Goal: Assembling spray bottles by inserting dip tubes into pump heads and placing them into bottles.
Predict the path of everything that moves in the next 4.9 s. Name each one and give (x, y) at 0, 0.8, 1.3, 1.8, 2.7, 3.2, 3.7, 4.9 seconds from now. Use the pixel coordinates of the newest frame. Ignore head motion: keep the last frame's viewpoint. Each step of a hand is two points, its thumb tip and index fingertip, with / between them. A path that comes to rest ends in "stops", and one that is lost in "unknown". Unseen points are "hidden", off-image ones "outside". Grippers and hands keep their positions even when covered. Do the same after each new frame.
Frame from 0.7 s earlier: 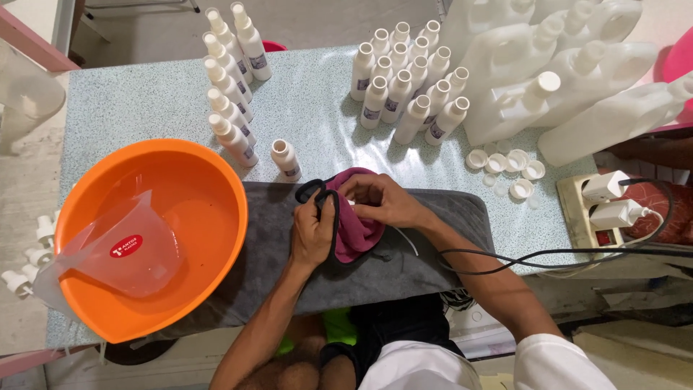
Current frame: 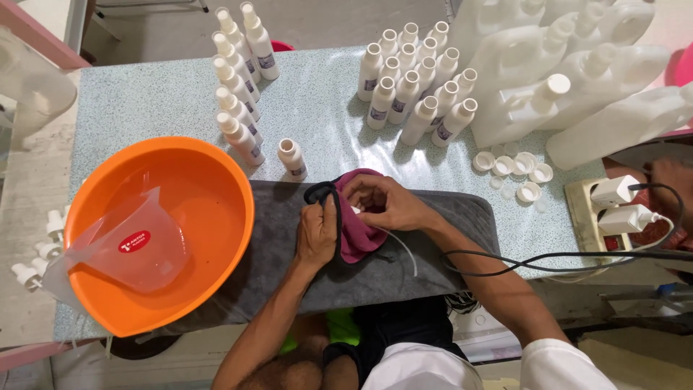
left hand: (324, 200)/(335, 223) (328, 194)/(338, 213) (322, 195)/(332, 224) (324, 194)/(332, 220) (335, 197)/(338, 213) (335, 197)/(341, 205) (325, 197)/(336, 219) (323, 192)/(331, 215)
right hand: (351, 219)/(339, 197) (349, 208)/(336, 188) (347, 214)/(333, 187) (348, 220)/(331, 187) (346, 221)/(330, 183) (345, 222)/(332, 182) (350, 223)/(343, 199) (349, 211)/(342, 197)

